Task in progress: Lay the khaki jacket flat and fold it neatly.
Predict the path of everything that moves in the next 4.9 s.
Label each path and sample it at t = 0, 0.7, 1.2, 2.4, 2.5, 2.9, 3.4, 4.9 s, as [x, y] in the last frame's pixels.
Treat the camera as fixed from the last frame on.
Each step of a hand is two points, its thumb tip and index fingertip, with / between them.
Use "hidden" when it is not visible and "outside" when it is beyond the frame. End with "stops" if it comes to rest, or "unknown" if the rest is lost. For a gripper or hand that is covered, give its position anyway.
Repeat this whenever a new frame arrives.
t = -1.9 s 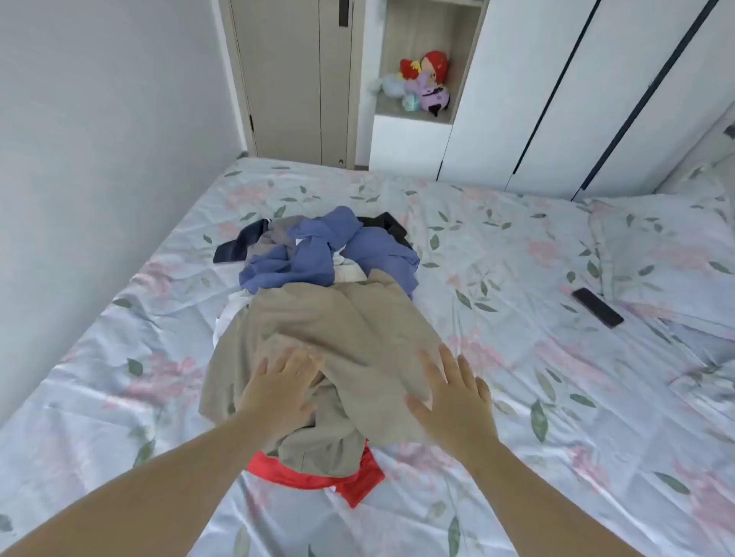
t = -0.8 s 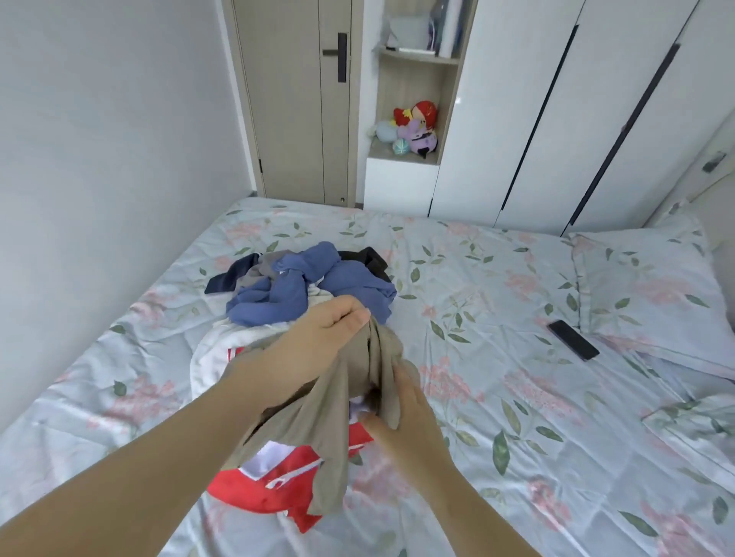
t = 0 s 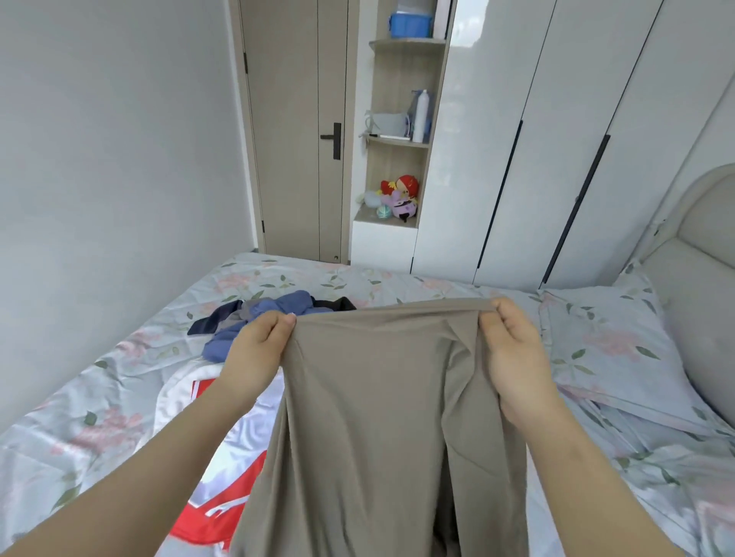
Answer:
khaki hooded jacket: [385, 431] [371, 468] [350, 469] [326, 449] [334, 440] [392, 410] [341, 424] [335, 446]
left hand: [290, 313]/[288, 341] [389, 398]/[392, 390] [358, 311]/[368, 326] [336, 258]/[345, 278] [318, 261]/[332, 276] [386, 437]/[373, 332] [362, 294]/[379, 301] [359, 391]/[363, 343]
right hand: [476, 311]/[463, 320] [414, 318]/[412, 344] [378, 400]/[372, 406] [354, 380]/[347, 379] [380, 355]/[370, 356] [435, 272]/[421, 267] [408, 327]/[398, 330] [365, 328]/[356, 332]

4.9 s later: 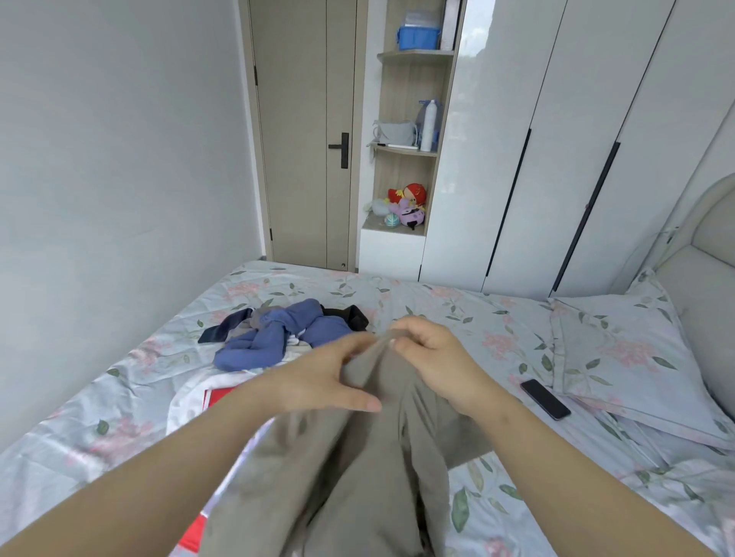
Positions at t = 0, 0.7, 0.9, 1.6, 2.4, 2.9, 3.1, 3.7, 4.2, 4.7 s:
khaki hooded jacket: [356, 459] [391, 458] [390, 454] [386, 468] [367, 475] [354, 453] [378, 382] [343, 332] [391, 391] [352, 398]
left hand: [382, 404]/[385, 355] [390, 372]/[391, 354] [364, 347]/[364, 354] [405, 421]/[399, 361] [371, 408]/[378, 364] [338, 313]/[332, 327] [313, 212]/[310, 228] [266, 152]/[260, 171] [374, 307]/[373, 298] [345, 312]/[335, 305]
right hand: [387, 339]/[379, 343] [412, 338]/[400, 341] [396, 370]/[413, 370] [411, 318]/[399, 325] [406, 358]/[382, 351] [426, 367]/[426, 382] [444, 221]/[444, 235] [458, 248]/[478, 251] [383, 228]/[399, 230] [486, 325]/[487, 331]

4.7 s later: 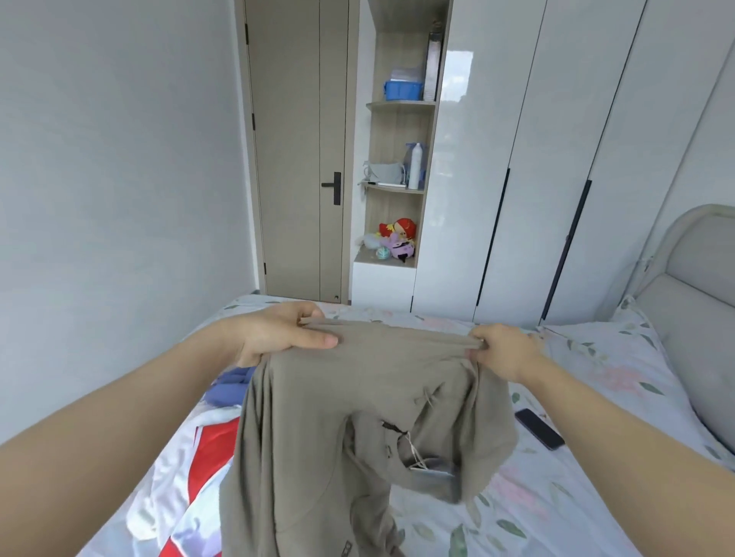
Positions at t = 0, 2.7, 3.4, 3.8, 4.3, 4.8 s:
khaki hooded jacket: [345, 425] [294, 452] [357, 489] [337, 503] [322, 540] [347, 485]
left hand: [337, 341]/[328, 336] [260, 298]/[291, 307] [300, 345]/[307, 355] [292, 376]/[299, 382] [295, 383]/[295, 387] [333, 315]/[338, 319]
right hand: [469, 352]/[470, 357] [338, 486]/[329, 490] [467, 352]/[424, 363] [453, 376]/[415, 392] [455, 415]/[451, 416] [383, 432]/[382, 429]

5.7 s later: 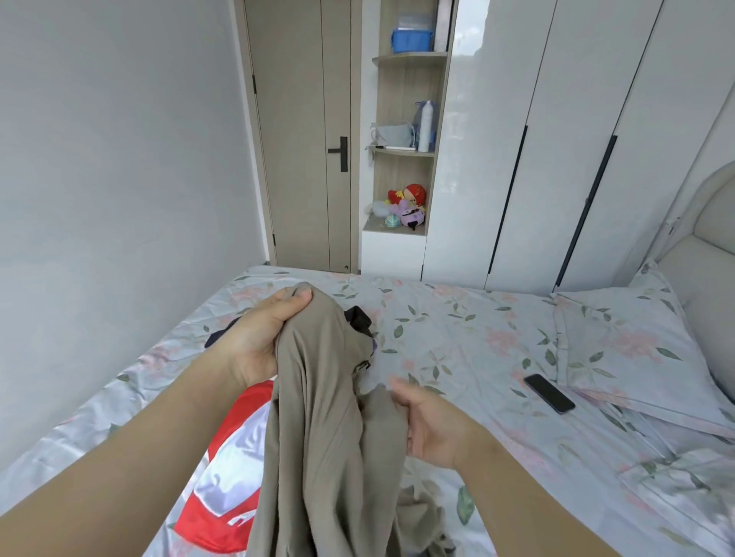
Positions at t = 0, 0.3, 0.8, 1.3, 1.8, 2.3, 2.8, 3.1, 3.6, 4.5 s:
khaki hooded jacket: [327, 442] [333, 442] [355, 435] [377, 456] [368, 440] [363, 394] [318, 443] [289, 519] [365, 528] [533, 451]
left hand: [312, 288]/[316, 295] [291, 295]/[294, 300] [307, 313]/[302, 316] [316, 376]/[297, 365] [296, 338]/[274, 341] [268, 236]/[255, 231] [222, 215]/[219, 234] [220, 285]/[222, 281] [276, 274]/[312, 273] [450, 345]/[470, 313]
right hand: [386, 372]/[366, 400] [414, 341]/[415, 345] [419, 329]/[409, 336] [429, 391]/[416, 369] [456, 331]/[454, 322] [486, 247]/[496, 237] [507, 304]/[509, 294] [560, 307]/[515, 248] [652, 327]/[651, 198] [630, 398]/[625, 343]

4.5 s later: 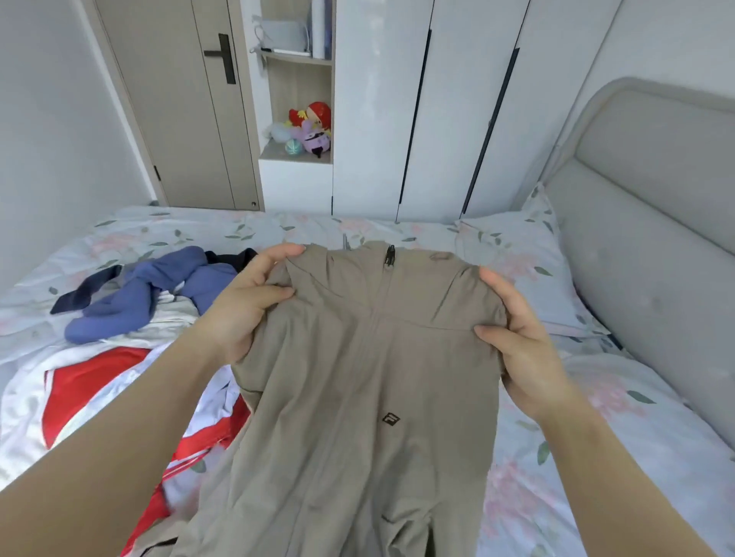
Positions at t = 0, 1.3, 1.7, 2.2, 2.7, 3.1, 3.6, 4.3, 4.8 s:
khaki hooded jacket: [367, 408] [375, 428] [376, 428] [376, 424] [375, 394] [372, 399] [359, 436] [362, 451] [359, 463]
left hand: [287, 297]/[304, 257] [344, 347]/[345, 352] [367, 346]/[366, 342] [371, 348]/[365, 341] [349, 307]/[350, 306] [368, 357]/[361, 336] [388, 441]/[382, 429] [414, 500]/[408, 471] [415, 546]/[405, 497]
right hand: [473, 336]/[468, 278] [428, 370]/[430, 373] [413, 361]/[415, 358] [414, 357]/[421, 354] [420, 317]/[426, 320] [403, 357]/[412, 344] [461, 472]/[445, 458] [520, 439]/[534, 432] [522, 547]/[522, 538]

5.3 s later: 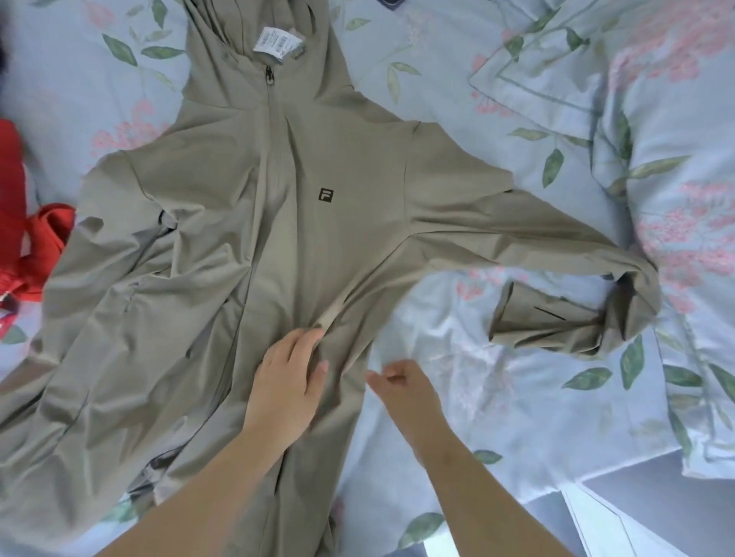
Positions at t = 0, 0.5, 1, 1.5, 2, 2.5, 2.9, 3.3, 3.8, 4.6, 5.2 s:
khaki hooded jacket: [253, 281] [244, 306] [266, 334] [281, 359] [275, 350] [255, 349] [227, 344] [203, 368] [228, 351] [243, 337] [260, 316]
left hand: [323, 362]/[319, 329] [274, 461]/[278, 422] outside/[281, 503] outside/[312, 523] [189, 515]/[185, 471] [101, 512]/[97, 510] outside/[92, 509] [32, 535]/[58, 501] [44, 497]/[72, 446] [184, 509]/[169, 517] [199, 463]/[206, 443]
right hand: [365, 371]/[380, 380] [384, 440]/[388, 446] [467, 519]/[474, 519] [488, 548]/outside [320, 544]/[309, 508] outside/[266, 530] [286, 543]/[282, 534] [287, 540]/[267, 542] [304, 442]/[301, 418] [301, 471]/[300, 465] [326, 485]/[329, 442]

